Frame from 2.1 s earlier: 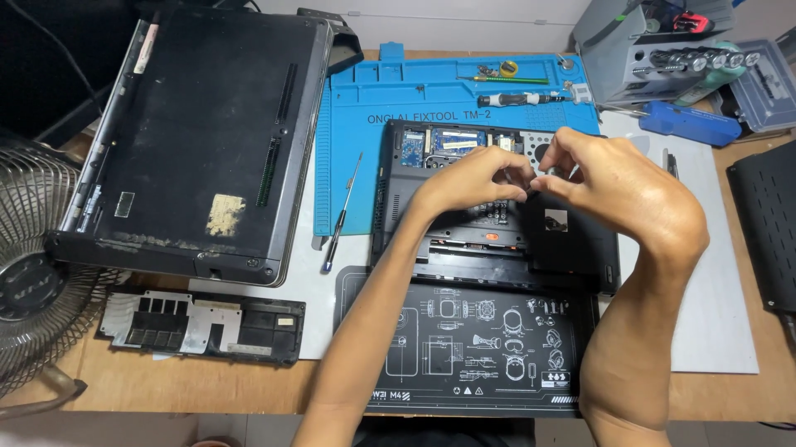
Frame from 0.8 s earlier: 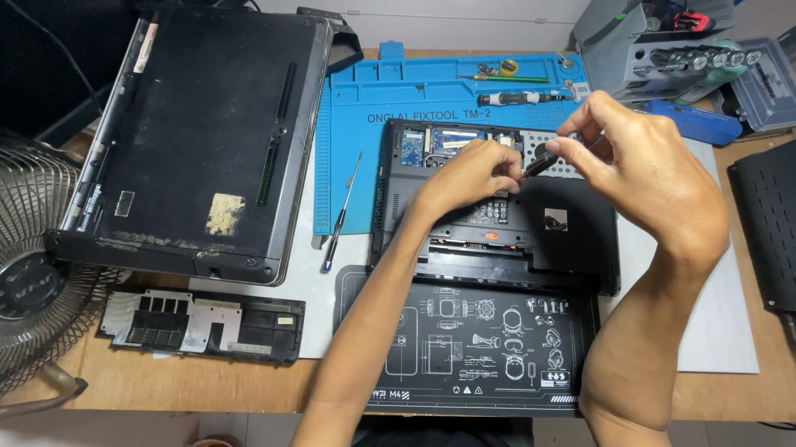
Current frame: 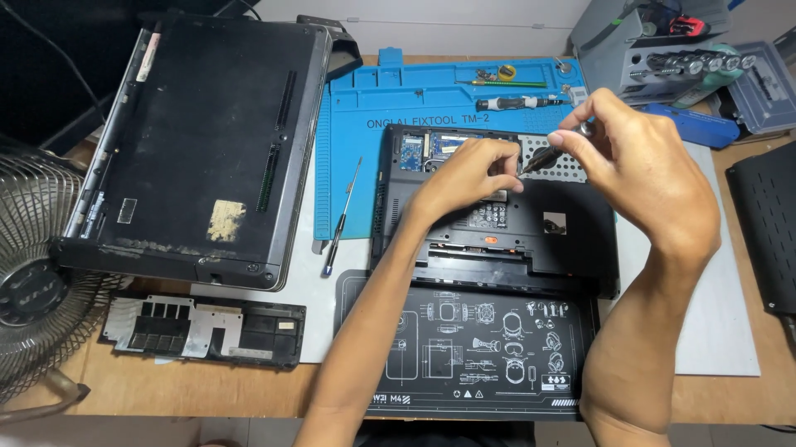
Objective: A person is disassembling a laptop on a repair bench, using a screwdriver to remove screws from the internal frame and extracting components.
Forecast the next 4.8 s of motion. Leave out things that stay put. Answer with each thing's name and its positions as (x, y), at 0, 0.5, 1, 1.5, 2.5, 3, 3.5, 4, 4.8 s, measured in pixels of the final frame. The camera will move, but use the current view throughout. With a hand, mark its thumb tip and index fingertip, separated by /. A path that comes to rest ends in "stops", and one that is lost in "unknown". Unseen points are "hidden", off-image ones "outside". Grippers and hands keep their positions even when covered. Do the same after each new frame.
black screwdriver with silver cap: (552, 153) (556, 101) (531, 102) (525, 102) (540, 88) (672, 139) (661, 157) (654, 154) (645, 161)
left hand: (525, 189)/(503, 184) (535, 167)/(509, 166) (523, 166)/(504, 163) (511, 159)/(496, 161) (516, 174)/(511, 131) (517, 175)/(513, 162) (528, 209)/(494, 204) (528, 209)/(494, 205) (524, 213)/(502, 209)
right hand: (558, 136)/(575, 141) (582, 63)/(546, 110) (498, 108)/(532, 117) (506, 112)/(497, 87) (526, 99)/(599, 20) (662, 137)/(729, 113) (643, 160)/(700, 143) (650, 165)/(690, 134) (629, 161)/(683, 143)

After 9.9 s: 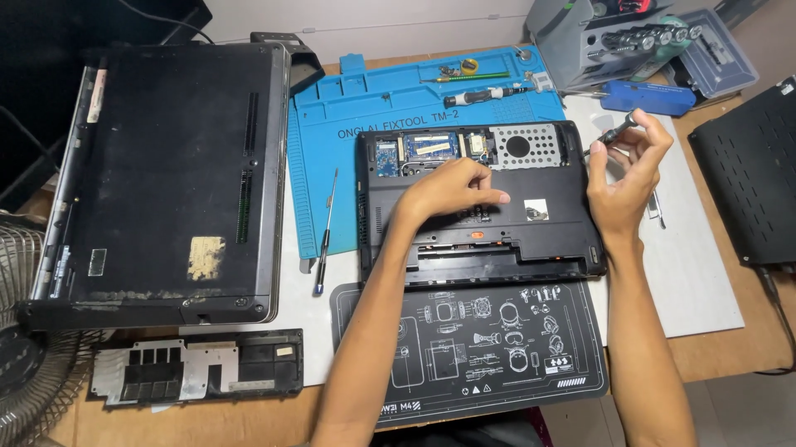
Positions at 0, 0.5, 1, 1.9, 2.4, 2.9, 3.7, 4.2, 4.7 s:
black screwdriver with silver cap: (609, 135) (610, 135) (608, 136) (610, 136) (606, 140) (605, 138) (609, 139) (629, 122) (603, 97)
right hand: (602, 145)/(635, 117) (598, 144)/(636, 114) (593, 144)/(634, 116) (601, 145)/(636, 113) (596, 148)/(627, 120) (593, 145)/(629, 119) (594, 145)/(631, 123) (609, 130)/(669, 98) (597, 105)/(635, 69)

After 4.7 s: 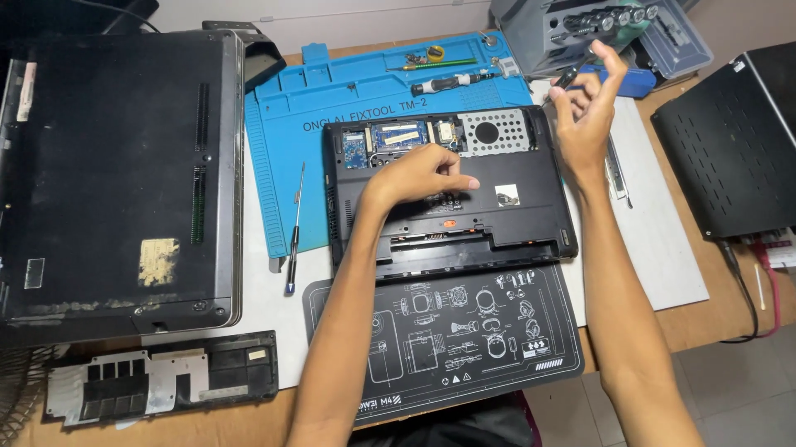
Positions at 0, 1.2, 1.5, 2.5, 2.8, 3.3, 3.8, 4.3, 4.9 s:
left hand: (478, 185)/(442, 184) (476, 188)/(447, 190) (478, 186)/(444, 188) (479, 187)/(443, 188) (477, 188)/(443, 191) (490, 209)/(455, 202) stops
right hand: (560, 87)/(594, 49) (559, 88)/(594, 51) (559, 84)/(594, 51) (558, 85)/(593, 60) (560, 88)/(589, 53) (553, 87)/(594, 53) (560, 86)/(595, 55) (550, 87)/(590, 54) (569, 83)/(617, 51)

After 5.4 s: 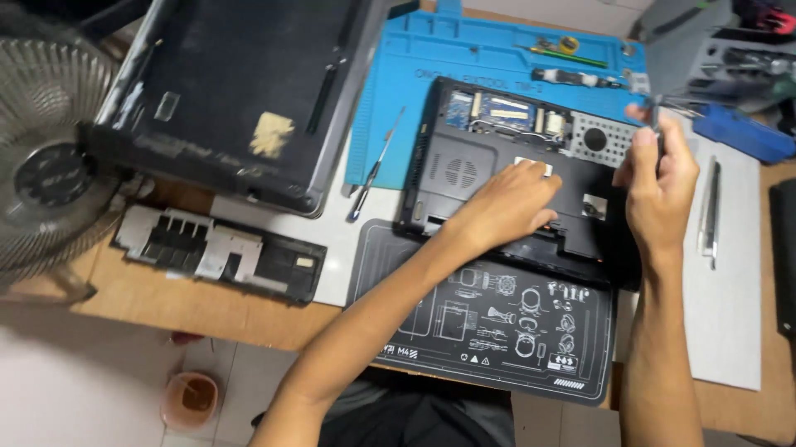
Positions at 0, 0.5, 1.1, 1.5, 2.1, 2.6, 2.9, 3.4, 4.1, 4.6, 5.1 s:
black screwdriver with silver cap: (652, 124) (389, 270) (357, 295) (537, 292) (594, 301) (615, 254) (657, 185) (659, 128) (701, 116) (682, 118) (653, 122)
long black laptop access cover: (219, 253) (219, 253) (232, 284) (342, 384) (502, 258) (552, 214) (592, 152) (574, 112) (604, 72) (589, 80) (583, 96)
left hand: (551, 218)/(544, 196) (280, 305)/(312, 249) (269, 320)/(286, 257) (370, 419)/(394, 317) (542, 158)/(567, 215) (589, 171)/(597, 157) (526, 88)/(531, 107) (510, 64)/(505, 106) (429, 13)/(458, 13) (453, 30)/(476, 35) (491, 64)/(492, 67)
right hand: (648, 129)/(630, 110) (382, 288)/(383, 262) (343, 315)/(350, 284) (519, 273)/(496, 260) (553, 256)/(557, 242) (615, 203)/(602, 196) (669, 163)/(644, 139) (647, 133)/(633, 111) (702, 114)/(679, 81) (676, 105)/(662, 89) (661, 123)/(630, 101)

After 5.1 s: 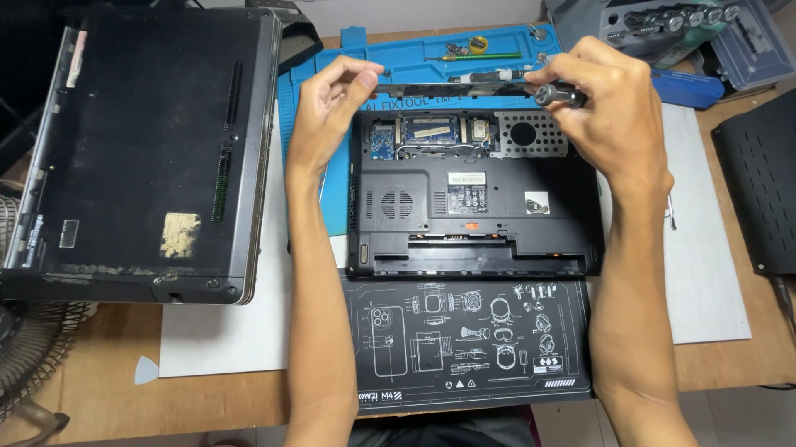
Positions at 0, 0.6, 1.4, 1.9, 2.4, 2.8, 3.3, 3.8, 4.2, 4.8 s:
black screwdriver with silver cap: (558, 94) (523, 103) (516, 126) (592, 104) (555, 120) (569, 125) (557, 136) (513, 138) (449, 145) (377, 120)
long black laptop access cover: (470, 89) (456, 105) (461, 131) (472, 133) stops
left hand: (373, 76)/(384, 76) (375, 92)/(378, 95) (387, 121)/(388, 124) (377, 136)/(381, 121) (360, 151)/(386, 111) (391, 160)/(398, 114) (492, 155)/(510, 128) (456, 169)/(466, 122) (410, 148)/(421, 115) (361, 130)/(376, 110)
right hand: (568, 93)/(531, 79) (519, 109)/(507, 93) (498, 153)/(517, 143) (576, 116)/(573, 114) (571, 134)/(566, 143) (574, 144)/(573, 140) (561, 159)/(563, 153) (514, 145)/(530, 160) (438, 160)/(444, 154) (363, 130)/(368, 121)

